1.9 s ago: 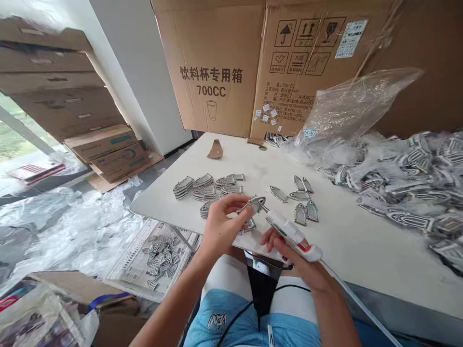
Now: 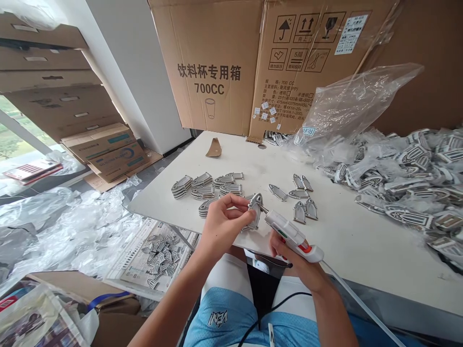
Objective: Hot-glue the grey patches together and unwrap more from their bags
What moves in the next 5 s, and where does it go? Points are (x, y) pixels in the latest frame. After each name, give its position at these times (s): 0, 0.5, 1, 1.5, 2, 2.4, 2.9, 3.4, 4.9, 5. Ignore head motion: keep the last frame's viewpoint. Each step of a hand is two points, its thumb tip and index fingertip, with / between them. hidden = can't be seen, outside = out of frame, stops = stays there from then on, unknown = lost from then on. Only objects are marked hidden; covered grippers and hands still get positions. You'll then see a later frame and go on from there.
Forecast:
white hot glue gun: (294, 236) (294, 237) (293, 237) (291, 236) (289, 235) (302, 235) (304, 231) (305, 224) (321, 216) (325, 217)
grey pointed patch: (254, 209) (254, 209) (254, 210) (252, 207) (250, 207) (252, 204) (250, 203) (252, 203) (241, 170) (242, 170)
left hand: (257, 210)/(249, 207) (258, 210)/(250, 208) (258, 211)/(250, 208) (254, 210)/(251, 207) (251, 210)/(253, 211) (254, 203)/(248, 200) (250, 200)/(252, 195) (248, 202)/(252, 196) (241, 175)/(238, 169) (242, 177)/(240, 167)
right hand: (271, 237)/(277, 255) (271, 237)/(278, 255) (270, 237)/(277, 256) (269, 235)/(266, 249) (268, 235)/(264, 246) (280, 236)/(271, 245) (282, 231)/(275, 241) (286, 221)/(278, 233) (311, 208)/(296, 218) (314, 207)/(298, 218)

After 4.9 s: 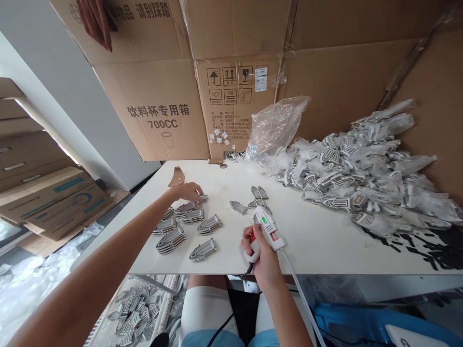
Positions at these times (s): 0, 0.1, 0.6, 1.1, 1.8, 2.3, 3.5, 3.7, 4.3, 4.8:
white hot glue gun: (267, 227) (270, 228) (271, 226) (273, 223) (268, 240) (254, 238) (250, 242) (249, 243) (248, 244) (247, 240)
grey pointed patch: (239, 207) (239, 207) (240, 204) (239, 199) (224, 216) (218, 215) (214, 222) (214, 221) (213, 221) (216, 213)
left hand: (204, 203)/(202, 196) (206, 204)/(204, 194) (242, 207)/(242, 204) (242, 199)/(237, 198) (228, 220)/(221, 210) (221, 221)/(217, 212) (218, 225)/(215, 217) (218, 225)/(216, 217) (216, 226)/(216, 217) (209, 228)/(219, 216)
right hand: (256, 223)/(249, 235) (259, 222)/(251, 234) (264, 219)/(253, 232) (268, 218)/(254, 231) (252, 237)/(247, 251) (238, 241)/(238, 260) (230, 242)/(231, 262) (229, 242)/(230, 263) (229, 242)/(230, 265) (228, 240)/(224, 236)

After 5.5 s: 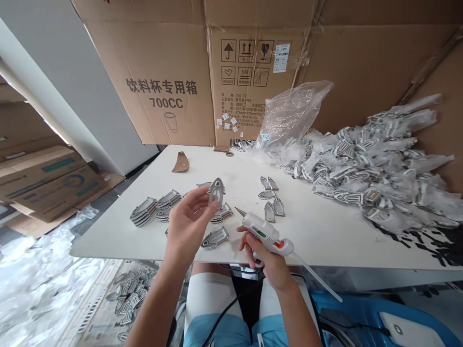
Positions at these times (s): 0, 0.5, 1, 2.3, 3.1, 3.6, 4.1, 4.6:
grey pointed patch: (216, 194) (209, 201) (226, 210) (227, 215) stops
left hand: (221, 201)/(213, 188) (220, 200)/(212, 195) (231, 210)/(228, 204) (234, 212)/(230, 208) stops
right hand: (247, 233)/(236, 231) (246, 236)/(238, 237) (246, 236)/(238, 247) (244, 234)/(241, 251) stops

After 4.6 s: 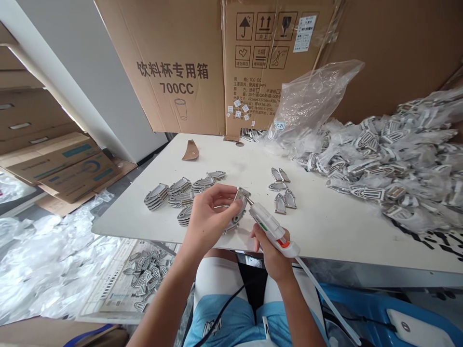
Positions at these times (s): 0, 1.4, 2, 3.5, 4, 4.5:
white hot glue gun: (273, 229) (273, 229) (271, 226) (285, 219) (296, 215) (334, 225)
grey pointed patch: (240, 201) (237, 201) (234, 199) (233, 197) (241, 169) (235, 185)
left hand: (244, 200)/(240, 195) (242, 200)/(238, 195) (238, 199)/(240, 194) (235, 190)/(231, 187) (242, 168)/(243, 166) (238, 184)/(239, 182)
right hand: (254, 224)/(252, 240) (253, 222)/(251, 239) (252, 222)/(249, 239) (264, 218)/(260, 226) (277, 211)/(270, 218) (316, 211)/(309, 218)

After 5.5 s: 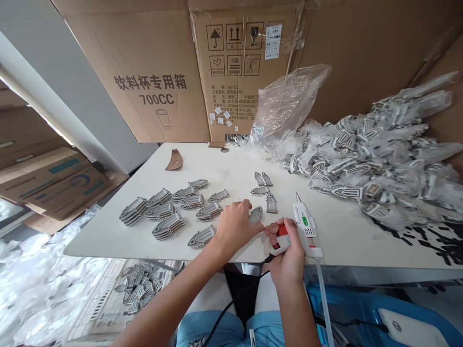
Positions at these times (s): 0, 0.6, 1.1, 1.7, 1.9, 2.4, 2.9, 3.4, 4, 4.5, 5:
white hot glue gun: (305, 228) (279, 223) (260, 232) (254, 236) (255, 236) (256, 238) (256, 237) (256, 233) (254, 235) (254, 240) (255, 239)
grey pointed patch: (255, 215) (237, 228) (208, 210) (212, 212) (215, 214) (214, 216) (215, 216) (214, 212) (213, 210) (198, 203) (201, 214)
left hand: (257, 223)/(252, 211) (244, 231)/(240, 225) (210, 213)/(209, 212) (216, 216)/(215, 209) (218, 217)/(218, 210) (216, 219)/(218, 213) (217, 219)/(218, 213) (215, 218)/(218, 207) (213, 219)/(219, 206) (208, 209)/(209, 210) (209, 212)/(203, 210)
right hand: (286, 217)/(281, 227) (261, 219)/(259, 227) (241, 231)/(240, 243) (232, 236)/(235, 246) (233, 235)/(236, 248) (233, 234)/(237, 245) (234, 234)/(239, 246) (234, 230)/(238, 246) (234, 232)/(236, 242) (232, 238)/(233, 247) (233, 236)/(236, 249)

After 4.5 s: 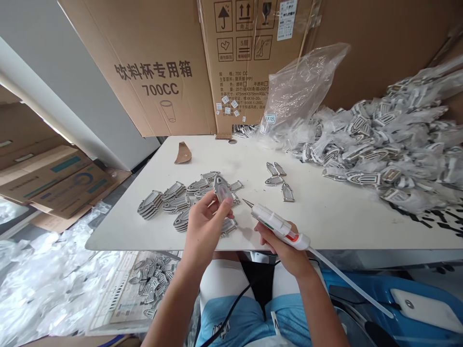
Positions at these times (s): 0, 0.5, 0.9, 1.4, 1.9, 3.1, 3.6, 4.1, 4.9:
white hot glue gun: (279, 226) (280, 225) (277, 228) (279, 228) (280, 226) (281, 225) (278, 224) (295, 222) (326, 215)
grey pointed patch: (223, 191) (227, 201) (235, 208) (238, 210) (239, 210) (241, 212) (237, 204) (238, 206) (267, 195)
left hand: (234, 196)/(233, 197) (236, 199)/(226, 198) (241, 203)/(234, 195) (243, 206)/(239, 197) (244, 204)/(238, 197) (245, 205)/(238, 198) (240, 207)/(238, 197) (241, 200)/(233, 194) (260, 192)/(264, 192)
right hand: (258, 224)/(256, 234) (258, 222)/(259, 235) (256, 226)/(256, 238) (257, 225)/(258, 237) (258, 223)/(260, 239) (259, 222)/(263, 238) (257, 224)/(262, 235) (274, 217)/(269, 218) (308, 203)/(300, 212)

